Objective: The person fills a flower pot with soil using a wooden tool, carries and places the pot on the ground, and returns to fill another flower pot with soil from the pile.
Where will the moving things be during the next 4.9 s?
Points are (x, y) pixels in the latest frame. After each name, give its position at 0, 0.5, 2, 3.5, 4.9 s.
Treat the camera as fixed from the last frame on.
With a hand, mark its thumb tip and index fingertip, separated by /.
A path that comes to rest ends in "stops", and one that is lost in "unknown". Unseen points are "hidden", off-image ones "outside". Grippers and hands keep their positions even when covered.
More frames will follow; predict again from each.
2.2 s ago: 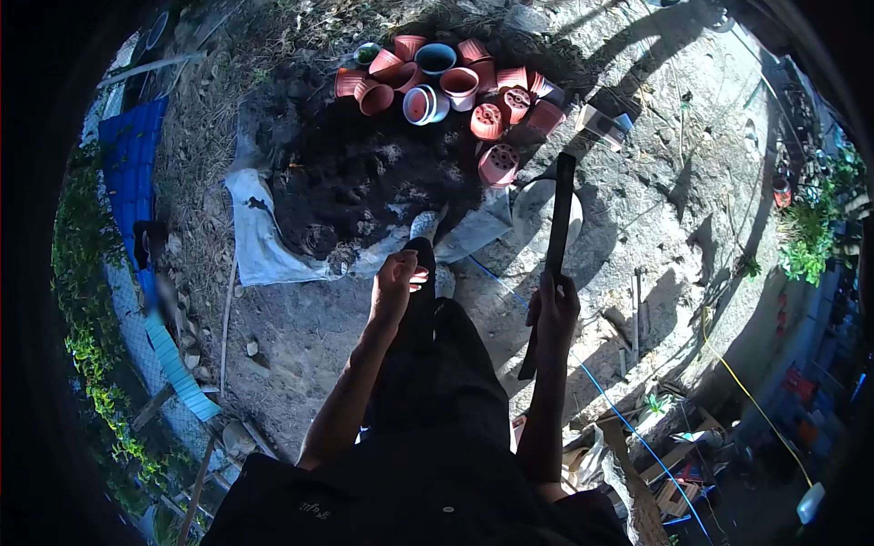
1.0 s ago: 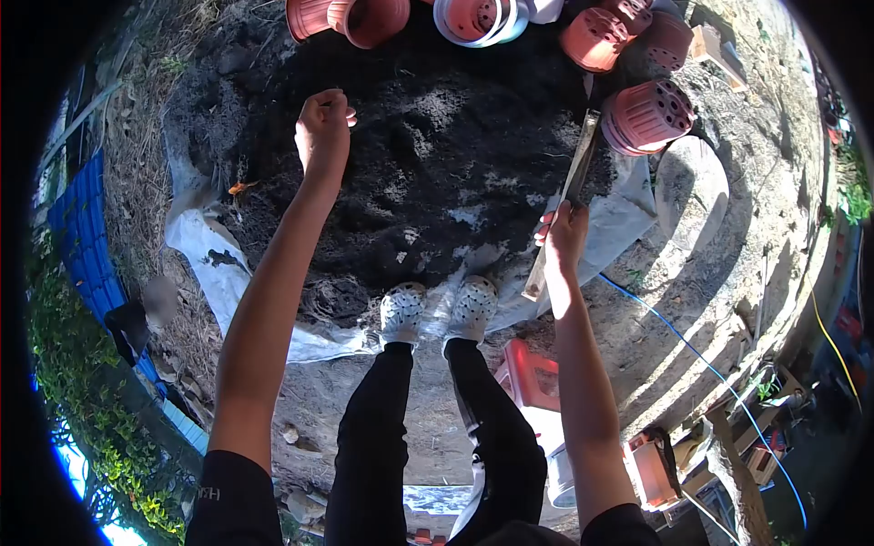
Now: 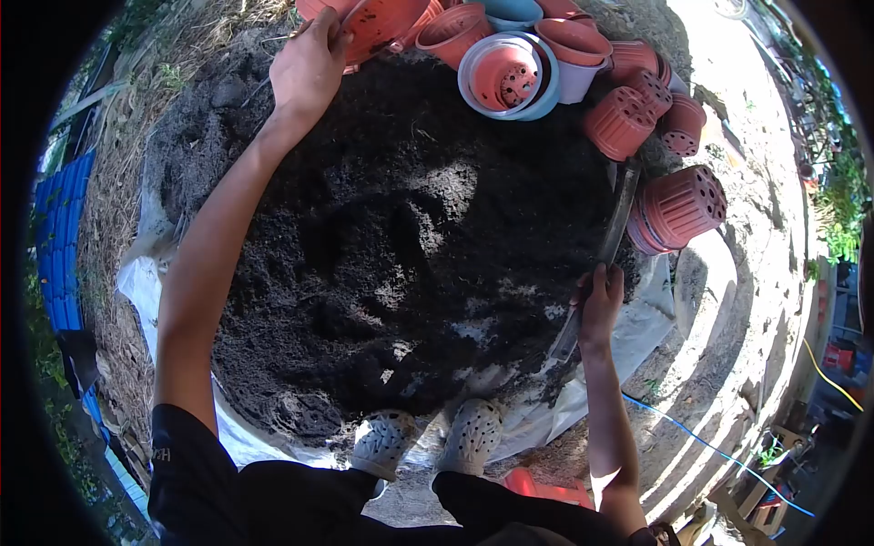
flat wooden stick: (602, 262) (583, 269) (518, 308) (506, 293) (505, 301)
terracotta plastic flower pot: (380, 22) (456, 369) (446, 352) (441, 340) (446, 339)
left hand: (348, 33)/(327, 33) (403, 394)/(389, 390) (401, 369)/(392, 367) (400, 354)/(393, 352) (407, 352)/(398, 350)
right hand: (604, 262)/(596, 263) (587, 257)/(575, 266) (515, 269)/(520, 282) (502, 277)/(506, 288) (496, 290)/(496, 292)

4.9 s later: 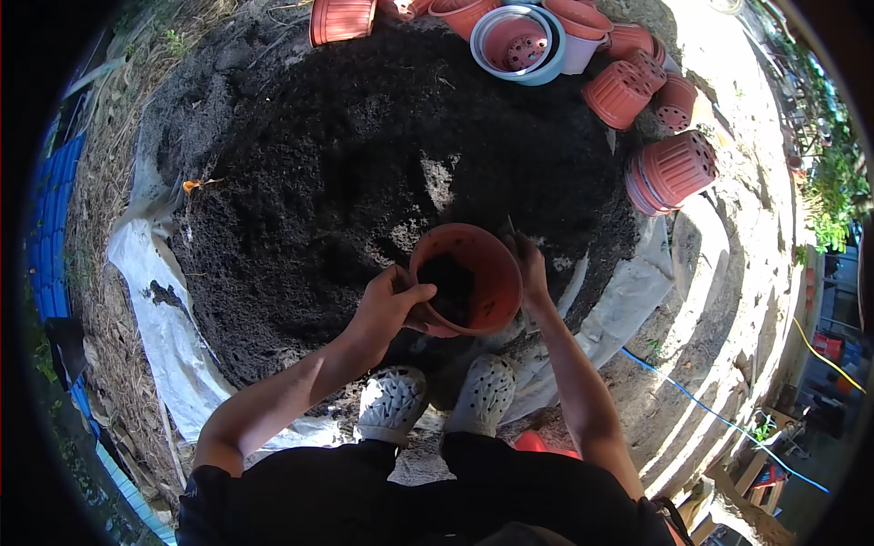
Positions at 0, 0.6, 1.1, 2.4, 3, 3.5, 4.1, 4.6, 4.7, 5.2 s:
flat wooden stick: (518, 248) (552, 256) (596, 250) (580, 244) (546, 256) (539, 261) (529, 247) (535, 260) (551, 253) (525, 248)
left hand: (432, 283)/(420, 285) (424, 270)/(415, 273) (424, 281)/(413, 283) (420, 263)/(414, 271) (426, 276)/(415, 284) (424, 258)/(416, 267) (440, 300)/(427, 300) (422, 263)/(413, 271) (419, 260)/(411, 270) (417, 281)/(403, 291)
right hand: (510, 236)/(508, 240) (557, 264)/(561, 270) (596, 245)/(588, 261) (578, 248)/(581, 257) (545, 249)/(542, 255) (547, 267)/(553, 276) (529, 242)/(528, 250) (541, 262)/(550, 270) (556, 257)/(565, 267) (526, 245)/(526, 258)

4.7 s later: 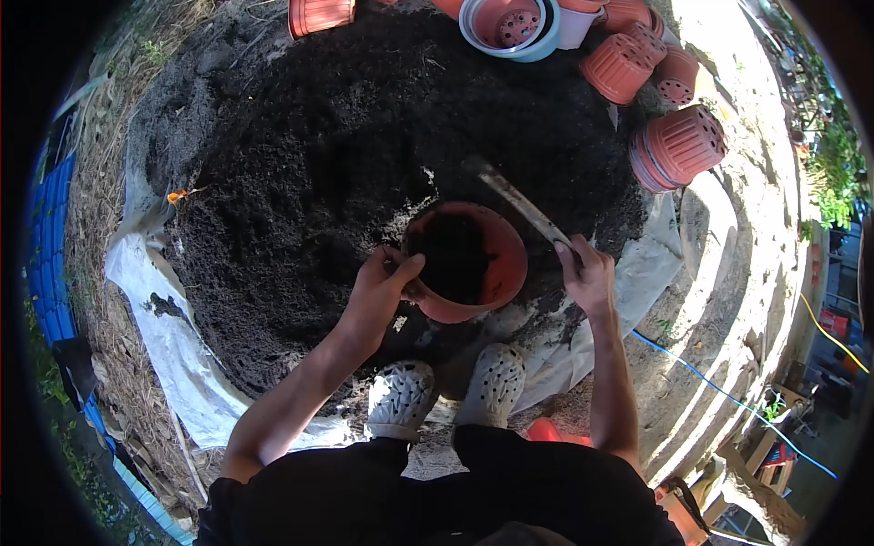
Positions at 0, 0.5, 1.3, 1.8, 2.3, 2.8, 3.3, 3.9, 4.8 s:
flat wooden stick: (557, 238) (529, 233) (578, 233) (576, 244) (546, 246) (586, 265) (532, 262) (609, 240) (615, 258)
terracotta plastic flower pot: (463, 262) (463, 280) (465, 279) (481, 298) (470, 278) (480, 296) (474, 301) (468, 285) (466, 299)
left hand: (418, 255)/(410, 265) (417, 276)/(403, 287) (419, 270)/(411, 278) (447, 311)/(429, 316) (423, 269)/(416, 279) (441, 299)/(437, 297) (428, 309)/(430, 301) (422, 289)/(421, 286) (423, 313)/(424, 301)
right hand: (562, 243)/(573, 252) (530, 230)/(531, 242) (581, 236)/(591, 239) (579, 242)/(578, 246) (549, 251)/(550, 254) (585, 266)/(585, 270) (527, 263)/(531, 270) (610, 243)/(612, 244) (618, 248)/(620, 252)

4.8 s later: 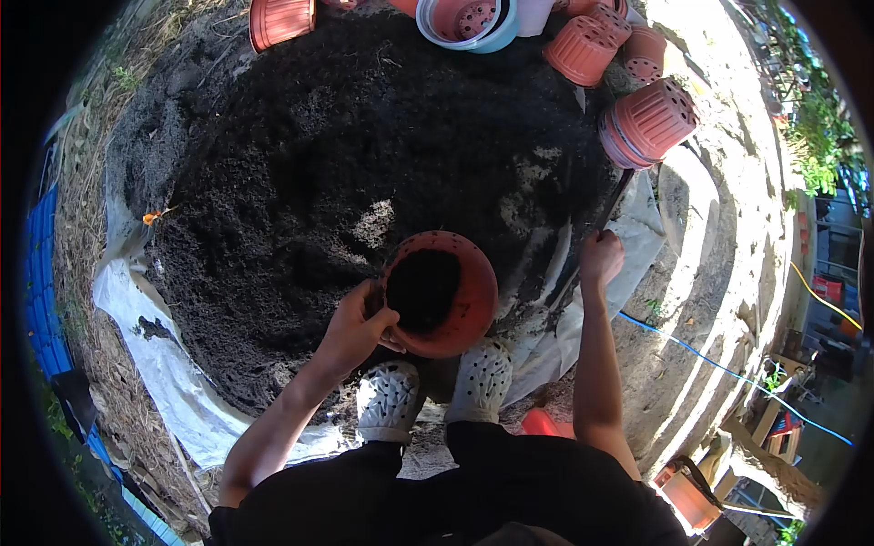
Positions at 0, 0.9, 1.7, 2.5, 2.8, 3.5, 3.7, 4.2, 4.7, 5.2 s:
flat wooden stick: (593, 240) (567, 238) (569, 264) (566, 251) (567, 286) (585, 297) (592, 306) (577, 294) (573, 290) (565, 294)
right hand: (595, 230)/(598, 234) (568, 234)/(571, 235) (566, 265)/(570, 262) (565, 248)/(571, 244) (569, 280)/(573, 283) (583, 301)/(589, 302) (591, 306)/(596, 307) (575, 292)/(582, 294) (573, 285)/(578, 286) (558, 302)/(564, 300)

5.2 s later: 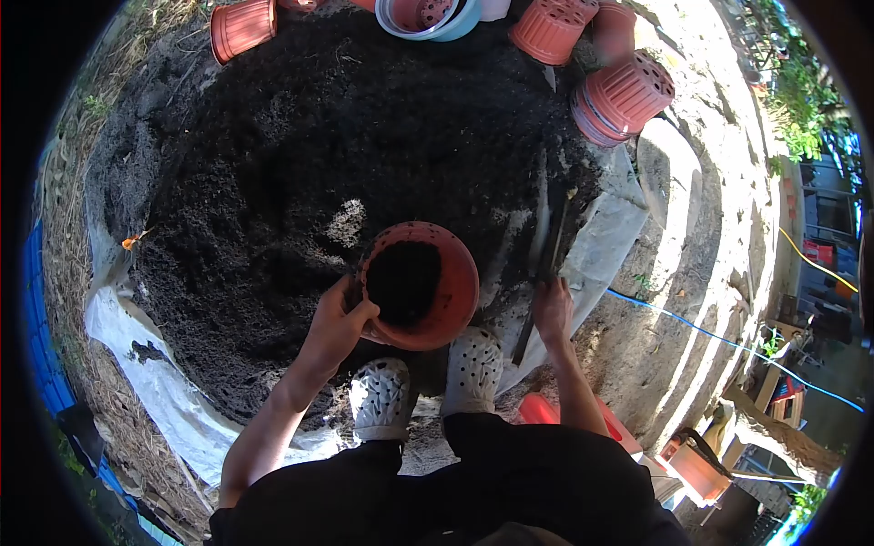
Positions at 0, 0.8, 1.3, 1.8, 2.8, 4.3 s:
flat wooden stick: (549, 276) (551, 255) (550, 183) (622, 227) (555, 187) (499, 221)
terracotta plastic flower pot: (418, 285) (417, 286) (417, 286) (415, 288) (414, 287) (406, 263)
dry orange leaf: hidden (519, 170) (518, 168) (610, 198) (614, 210) (614, 210)
left hand: (375, 305)/(377, 285) (375, 303)/(378, 287) (374, 304)/(379, 284) (372, 307)/(375, 292) (372, 306)/(375, 289) (356, 261)/(360, 276)
right hand: (543, 284)/(548, 282) (550, 255)/(553, 249) (527, 168)/(543, 179) (612, 192)/(627, 219) (556, 186)/(559, 181) (500, 218)/(499, 210)

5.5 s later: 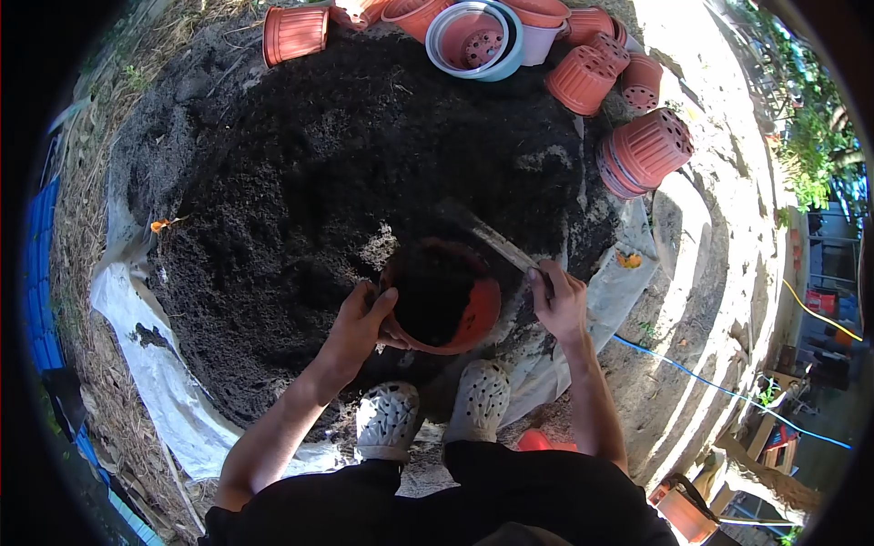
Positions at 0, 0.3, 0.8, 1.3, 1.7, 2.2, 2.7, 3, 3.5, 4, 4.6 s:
flat wooden stick: (530, 266) (546, 241) (516, 262) (559, 239) (484, 250) (519, 270) (589, 189) (557, 178) (515, 231) (569, 247) (497, 222)
terracotta plastic flower pot: (440, 296) (453, 316) (443, 304) (453, 319) (446, 318) (442, 315) (453, 347) (446, 335) (445, 321) (449, 324) (447, 328)
left hand: (391, 289)/(393, 299) (414, 315)/(413, 321) (398, 297)/(400, 307) (416, 320)/(417, 322) (403, 315)/(404, 317) (397, 312)/(402, 310) (407, 351)/(392, 346) (401, 333)/(386, 333) (400, 308)/(390, 316) (400, 309)/(391, 311) (402, 313)/(387, 319)
right hand: (537, 268)/(541, 267) (548, 235)/(550, 242) (515, 256)/(517, 255) (558, 235)/(559, 240) (481, 245)/(484, 247) (531, 271)/(536, 269) (590, 187)/(597, 184) (556, 177)/(558, 179) (516, 229)/(513, 233) (572, 251)/(574, 246) (503, 218)/(503, 218)

